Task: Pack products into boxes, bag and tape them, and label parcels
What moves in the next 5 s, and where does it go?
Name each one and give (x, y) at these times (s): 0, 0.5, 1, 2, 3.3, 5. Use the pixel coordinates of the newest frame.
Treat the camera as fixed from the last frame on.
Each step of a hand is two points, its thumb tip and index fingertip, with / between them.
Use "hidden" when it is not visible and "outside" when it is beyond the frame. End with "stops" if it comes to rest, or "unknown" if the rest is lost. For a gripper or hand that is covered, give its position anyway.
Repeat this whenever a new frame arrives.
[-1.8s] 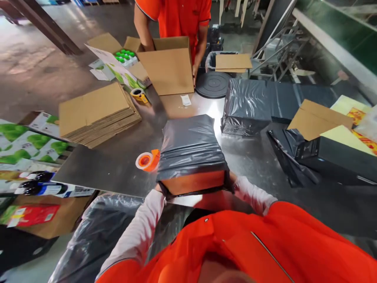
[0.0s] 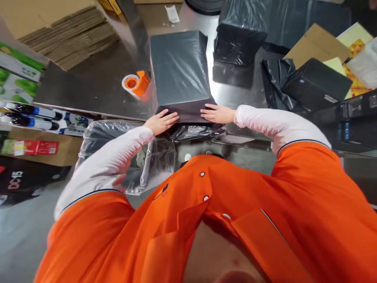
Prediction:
left hand: (169, 125)/(177, 125) (158, 130)/(162, 126) (159, 131)/(163, 126) (224, 104)/(229, 100) (217, 123)/(218, 125) (189, 153)/(185, 160)
right hand: (211, 119)/(204, 122) (227, 117)/(223, 119) (226, 118)/(224, 118) (224, 117)/(221, 118) (218, 120)/(217, 122) (222, 119)/(226, 119)

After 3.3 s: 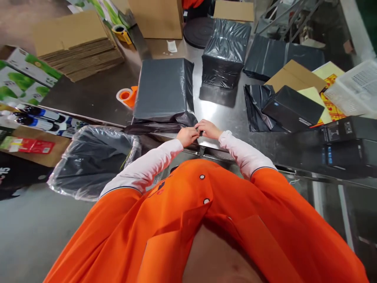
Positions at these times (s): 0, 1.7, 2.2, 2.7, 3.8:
box wrapped in dark gray plastic mailer bag: (164, 96) (166, 96) (177, 99) (180, 97) (169, 95)
left hand: (197, 136)/(198, 138) (157, 163)/(154, 169) unknown
right hand: (198, 134)/(198, 135) (204, 134)/(208, 134) (214, 136)/(216, 135) (221, 137)/(220, 137) (208, 134)/(216, 134)

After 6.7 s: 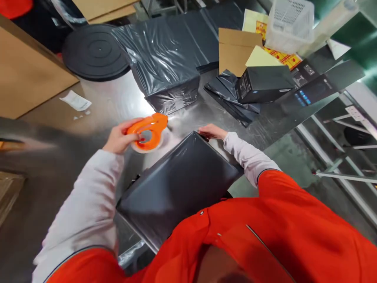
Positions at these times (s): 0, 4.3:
box wrapped in dark gray plastic mailer bag: (177, 185) (138, 210)
orange tape dispenser with clear tape: (148, 133) (184, 246)
left hand: (142, 136)/(142, 121) (189, 245)/(176, 233)
right hand: (194, 134)/(200, 138) (170, 234)/(151, 239)

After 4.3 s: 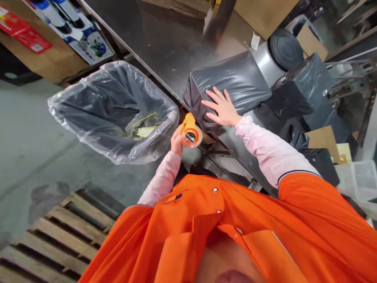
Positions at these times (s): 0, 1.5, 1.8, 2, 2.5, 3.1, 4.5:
box wrapped in dark gray plastic mailer bag: (227, 88) (227, 103) (246, 112) (246, 116) stops
orange tape dispenser with clear tape: (190, 132) (186, 62) (213, 70) (239, 54) (273, 59) (274, 64) (270, 68)
left hand: (188, 137)/(187, 127) (192, 65)/(191, 64) (214, 74)/(213, 70) (233, 60)/(242, 47) (271, 48)/(274, 56) (271, 55)/(274, 61) (262, 59)/(267, 63)
right hand: (207, 116)/(201, 103) (269, 76)/(265, 79) (283, 138)/(282, 137) (301, 134)/(298, 135) (286, 65)/(292, 66) (290, 62)/(290, 73) (290, 70)/(287, 69)

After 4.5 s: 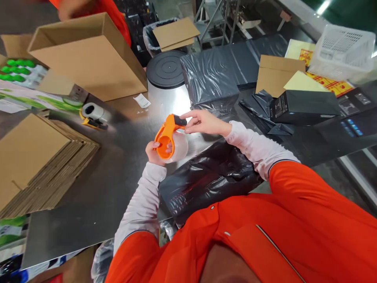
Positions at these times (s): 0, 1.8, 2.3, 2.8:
box wrapped in dark gray plastic mailer bag: (207, 179) hidden hidden (210, 158)
orange tape dispenser with clear tape: (170, 139) hidden (191, 203) (197, 240)

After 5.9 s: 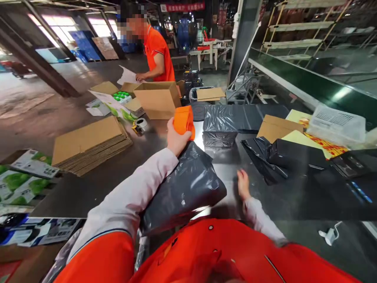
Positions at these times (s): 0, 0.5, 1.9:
box wrapped in dark gray plastic mailer bag: (184, 189) (195, 178) hidden
left hand: (189, 132)/(175, 118) (184, 121)/(186, 118) unknown
right hand: (225, 151)/(222, 155) (201, 133)/(203, 138) unknown

